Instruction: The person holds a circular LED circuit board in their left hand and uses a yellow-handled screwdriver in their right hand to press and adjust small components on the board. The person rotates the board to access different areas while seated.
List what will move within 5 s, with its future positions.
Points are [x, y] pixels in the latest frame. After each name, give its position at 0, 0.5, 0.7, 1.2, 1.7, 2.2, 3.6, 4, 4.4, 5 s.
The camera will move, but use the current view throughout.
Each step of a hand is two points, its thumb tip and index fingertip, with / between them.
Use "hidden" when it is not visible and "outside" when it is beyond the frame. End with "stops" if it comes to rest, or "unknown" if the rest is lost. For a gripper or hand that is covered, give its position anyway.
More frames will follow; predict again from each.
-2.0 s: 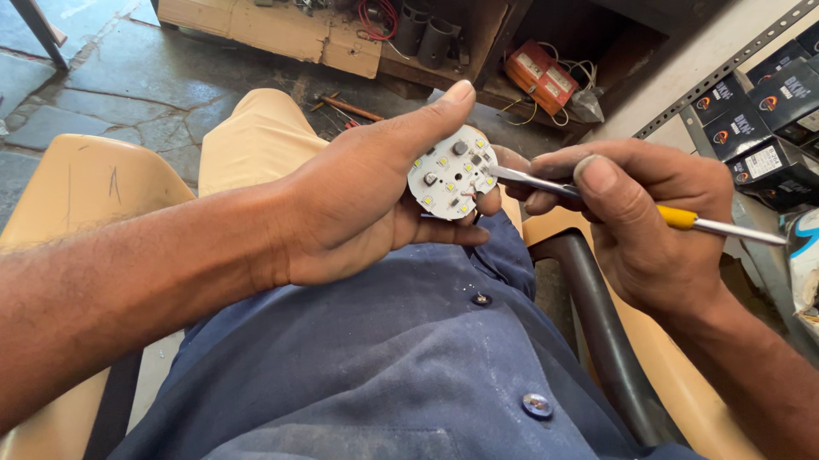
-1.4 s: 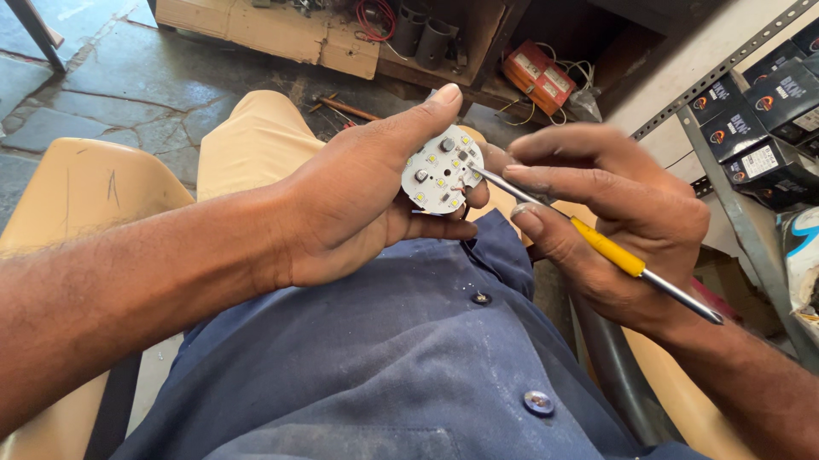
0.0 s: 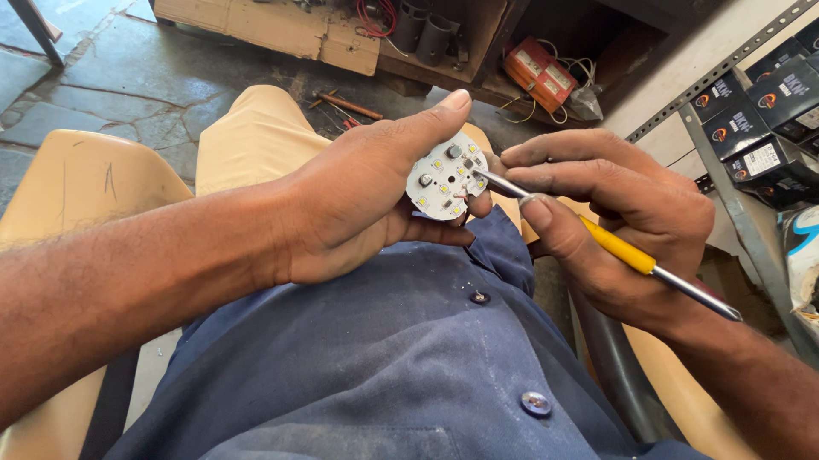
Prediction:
round white LED circuit board: [447, 175] [448, 178] [448, 179] [453, 178] [450, 181] [451, 184] [451, 188] [452, 189] [458, 189] [460, 198]
yellow-handled screwdriver: [608, 243] [619, 241] [616, 240] [625, 227] [604, 235] [627, 234] [614, 225] [605, 239] [610, 237] [592, 242]
left hand: [458, 91]/[494, 162] [462, 95]/[493, 173] [463, 98]/[492, 174] [470, 97]/[495, 179] [466, 100]/[490, 184] [468, 102]/[496, 185] [470, 105]/[502, 195] [469, 106]/[501, 191] [472, 106]/[498, 196] [473, 114]/[503, 202]
right hand: [528, 200]/[524, 175] [538, 199]/[530, 181] [539, 198]/[529, 183] [559, 197]/[531, 171] [530, 209]/[520, 179] [545, 199]/[525, 181] [544, 200]/[524, 182] [523, 221]/[514, 192] [527, 214]/[515, 187] [514, 231]/[505, 197]

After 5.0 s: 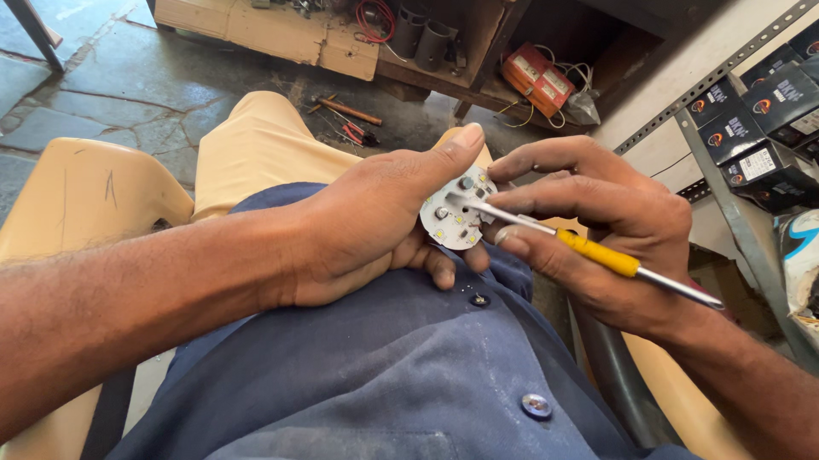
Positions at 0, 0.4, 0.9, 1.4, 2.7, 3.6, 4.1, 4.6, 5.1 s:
round white LED circuit board: [458, 206] [459, 203] [465, 205] [469, 204] [474, 204] [467, 197] [473, 191] [471, 195] [469, 199]
yellow-handled screwdriver: [589, 249] [586, 251] [584, 249] [593, 243] [611, 246] [609, 249] [621, 234] [618, 236] [614, 251]
left hand: [470, 123]/[501, 210] [466, 126]/[505, 201] [467, 139]/[502, 192] [471, 144]/[512, 201] [483, 163]/[521, 195] [480, 155]/[516, 190] [479, 157]/[515, 184] [480, 162]/[513, 193] [480, 164]/[510, 200]
right hand: [512, 238]/[503, 205] [509, 236]/[498, 203] [506, 237]/[497, 202] [515, 218]/[510, 188] [527, 215]/[513, 195] [526, 220]/[518, 206] [544, 196]/[530, 186] [536, 201]/[523, 190] [530, 225]/[518, 209]

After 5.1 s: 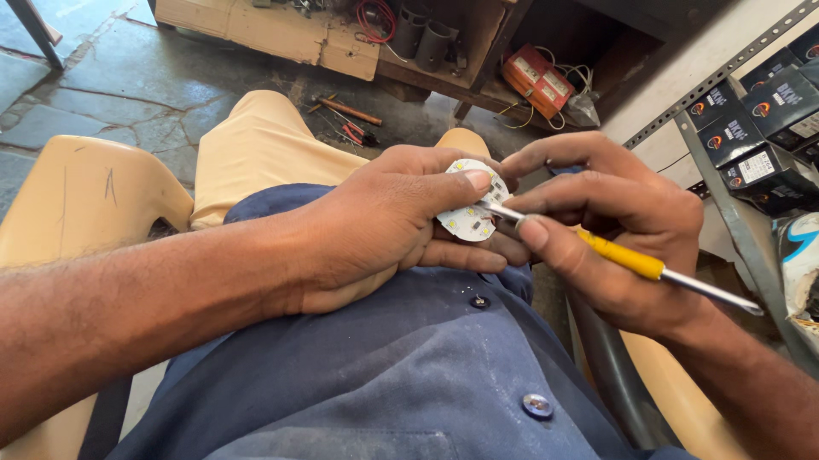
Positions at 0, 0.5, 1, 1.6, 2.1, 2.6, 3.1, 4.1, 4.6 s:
round white LED circuit board: [472, 199] [471, 191] [470, 193] [467, 186] [469, 179] [466, 178] [467, 178] [465, 156] [475, 170]
yellow-handled screwdriver: [618, 253] [620, 247] [621, 248] [622, 250] [643, 232] [641, 233] [622, 250] [621, 226] [618, 228]
left hand: [484, 165]/[513, 201] [483, 155]/[516, 190] [480, 156]/[512, 194] [490, 164]/[514, 186] [495, 161]/[517, 174] [493, 161]/[510, 173] [496, 160]/[514, 171] [456, 50]/[523, 132] [477, 52]/[533, 150]
right hand: [533, 226]/[521, 210] [544, 215]/[533, 204] [542, 215]/[531, 202] [538, 221]/[528, 199] [562, 196]/[555, 181] [549, 192]/[549, 175] [537, 215]/[538, 188] [547, 194]/[546, 168] [535, 200]/[535, 172]

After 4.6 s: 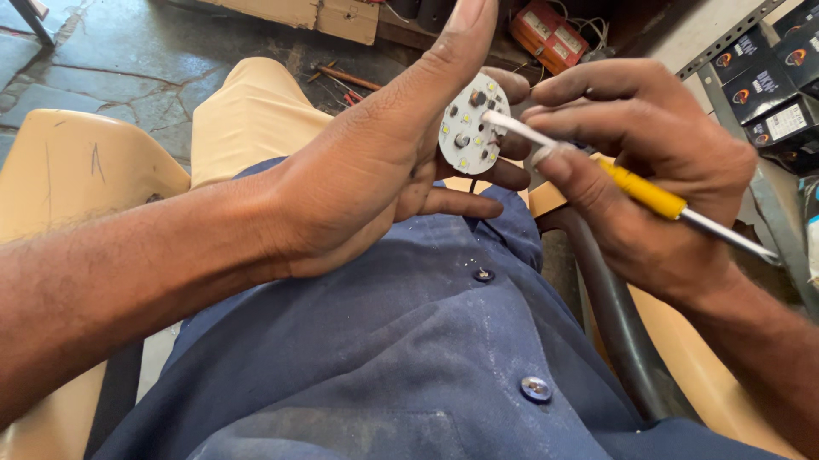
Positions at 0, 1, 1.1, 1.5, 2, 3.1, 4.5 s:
round white LED circuit board: [473, 123] [453, 137] [449, 139] [444, 138] [447, 144] [455, 121] [506, 103]
yellow-handled screwdriver: [633, 187] [591, 230] [595, 231] [587, 233] [591, 218] [606, 201] [662, 198]
left hand: outside/[540, 101] [463, 7]/[535, 124] [464, 4]/[531, 133] [452, 8]/[525, 125] [464, 0]/[540, 135] [434, 19]/[529, 99] [512, 78]/[547, 39]
right hand: [541, 159]/[541, 127] [491, 204]/[477, 177] [501, 206]/[485, 179] [490, 192]/[478, 154] [508, 177]/[494, 136] [517, 176]/[517, 120] [562, 147]/[561, 88]

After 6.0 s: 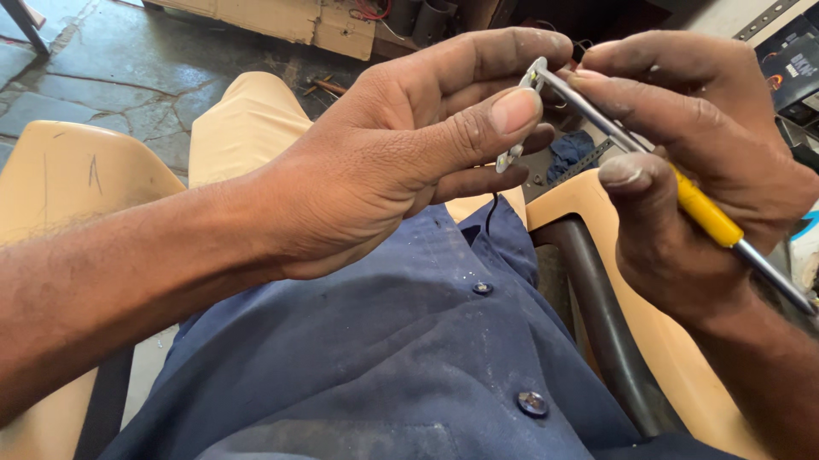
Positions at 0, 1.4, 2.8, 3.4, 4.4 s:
round white LED circuit board: [520, 114] [504, 98] hidden hidden [392, 43]
yellow-handled screwdriver: [692, 202] [660, 245] [554, 178] [545, 131] [487, 49]
left hand: [535, 87]/[565, 51] [509, 47]/[548, 48] outside/[540, 74] [551, 0]/[555, 55] [381, 1]/[423, 25]
right hand: [598, 164]/[588, 97] [577, 212]/[566, 132] [527, 93]/[546, 63] [501, 45]/[516, 46] [424, 41]/[424, 12]

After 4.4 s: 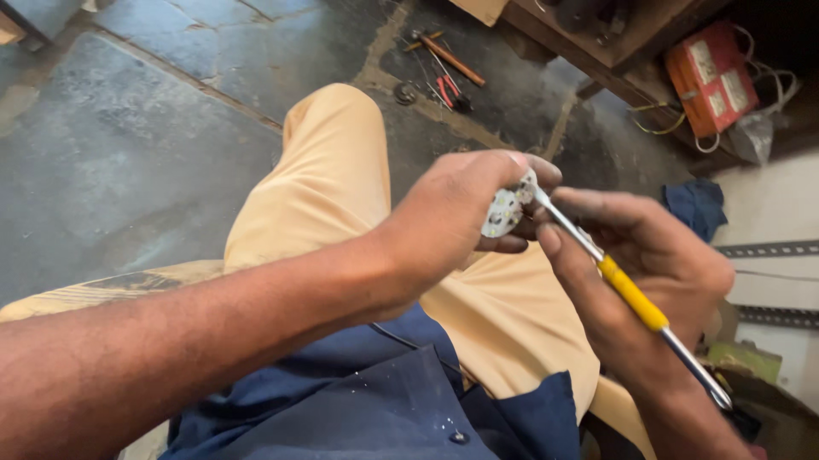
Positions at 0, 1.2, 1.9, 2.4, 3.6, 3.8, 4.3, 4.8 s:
round white LED circuit board: [507, 203] [491, 212] [490, 204] [473, 211] [478, 257] [477, 249] [472, 226] [478, 225]
yellow-handled screwdriver: [630, 291] [625, 288] [620, 294] hidden [589, 295] [591, 285] [578, 275] [561, 290]
left hand: [512, 157]/[554, 183] [520, 206]/[535, 206] [509, 199]/[525, 198] [500, 210]/[497, 221] [494, 212]/[513, 244] [491, 223]/[517, 243] [481, 187]/[506, 209] [489, 176]/[511, 205]
right hand: [550, 227]/[563, 187] [545, 225]/[548, 207] [537, 227]/[544, 206] [577, 123]/[573, 113] [509, 255]/[514, 230] [519, 244]/[523, 225] [503, 203]/[502, 188] [505, 242]/[508, 221]

